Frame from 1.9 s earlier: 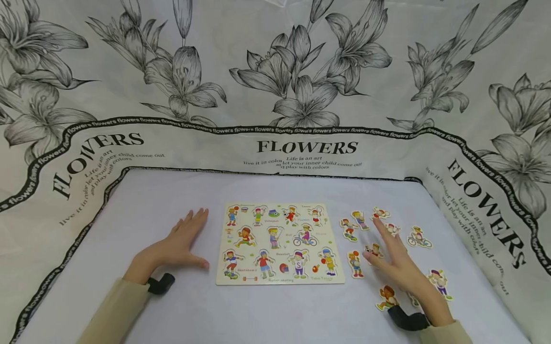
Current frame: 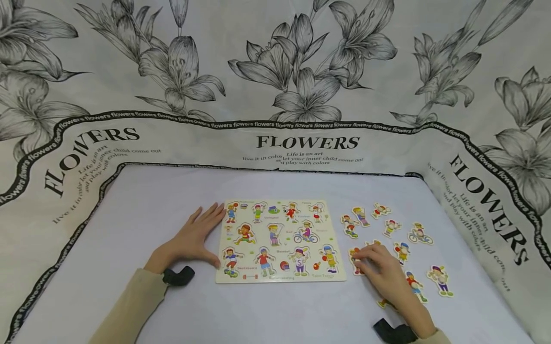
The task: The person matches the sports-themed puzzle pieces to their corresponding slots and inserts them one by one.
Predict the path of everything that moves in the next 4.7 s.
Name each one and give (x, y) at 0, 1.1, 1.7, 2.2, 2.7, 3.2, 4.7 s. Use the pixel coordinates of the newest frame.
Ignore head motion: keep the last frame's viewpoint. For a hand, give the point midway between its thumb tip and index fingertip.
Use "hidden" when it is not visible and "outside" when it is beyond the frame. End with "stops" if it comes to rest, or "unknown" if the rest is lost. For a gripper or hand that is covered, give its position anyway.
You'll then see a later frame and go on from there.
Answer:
basketball player puzzle piece: (357, 261) (346, 253) (322, 246) (307, 236) (291, 225) (271, 217) (232, 213)
right hand: (361, 259) (350, 252) (327, 244) (312, 235) (297, 222) (276, 214) (244, 210)

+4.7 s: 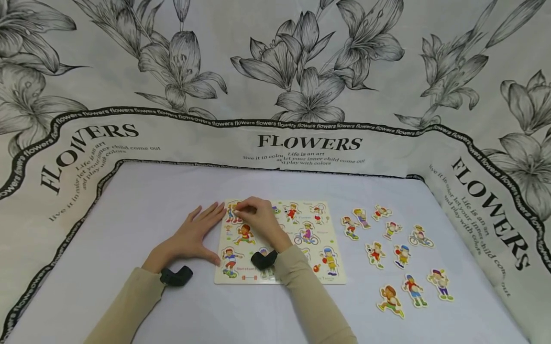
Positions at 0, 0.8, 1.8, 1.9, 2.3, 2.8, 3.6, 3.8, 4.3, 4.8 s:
skateboarder puzzle piece: (350, 227) (350, 227) (350, 227) (350, 227) (350, 227) (350, 227) (350, 227) (348, 227) (343, 224) (331, 223)
right hand: (245, 210) (241, 210) (293, 193) (300, 194) (325, 198) (353, 207) (358, 221) (358, 221) (353, 216) (339, 214)

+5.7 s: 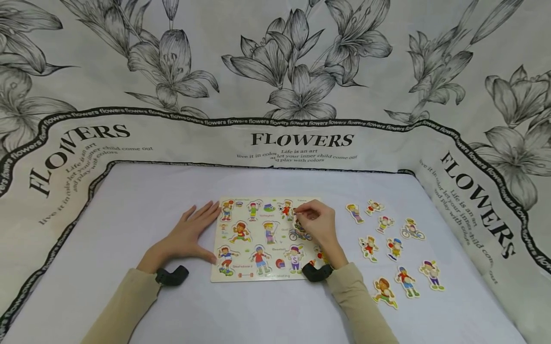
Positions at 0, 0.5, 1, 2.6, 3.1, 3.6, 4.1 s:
skateboarder puzzle piece: (299, 222) (276, 229) (249, 246) (225, 260) stops
right hand: (305, 212) (284, 221) (256, 237) (232, 255) (232, 254) (232, 254) (240, 242)

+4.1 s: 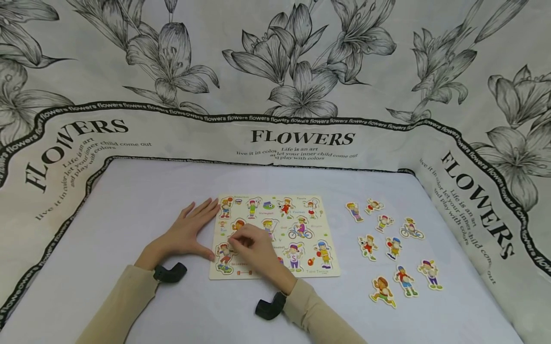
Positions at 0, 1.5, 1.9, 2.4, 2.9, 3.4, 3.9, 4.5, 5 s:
right hand: (239, 240) (300, 204) (319, 200) (343, 199) (350, 205) (349, 210) (362, 207) (364, 208) (360, 203)

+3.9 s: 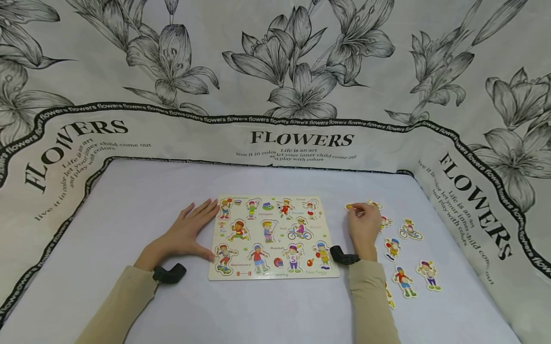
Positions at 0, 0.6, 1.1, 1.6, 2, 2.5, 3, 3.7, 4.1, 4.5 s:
blond boy in purple shirt puzzle piece: (354, 211) (353, 211) (350, 210) (345, 207) (338, 205) (323, 208) (303, 214) (285, 224) (271, 230) (268, 231)
right hand: (361, 208) (362, 208) (359, 204) (354, 201) (346, 200) (329, 202) (310, 211) (291, 222) (278, 227) (275, 228)

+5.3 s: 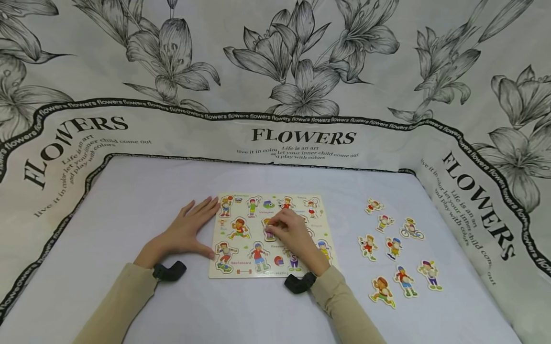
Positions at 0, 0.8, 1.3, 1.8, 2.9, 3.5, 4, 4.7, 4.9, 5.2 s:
right hand: (276, 226) (275, 227) (276, 227) (275, 227) (327, 195) (372, 193) (381, 201) (378, 206) (372, 208) (369, 207)

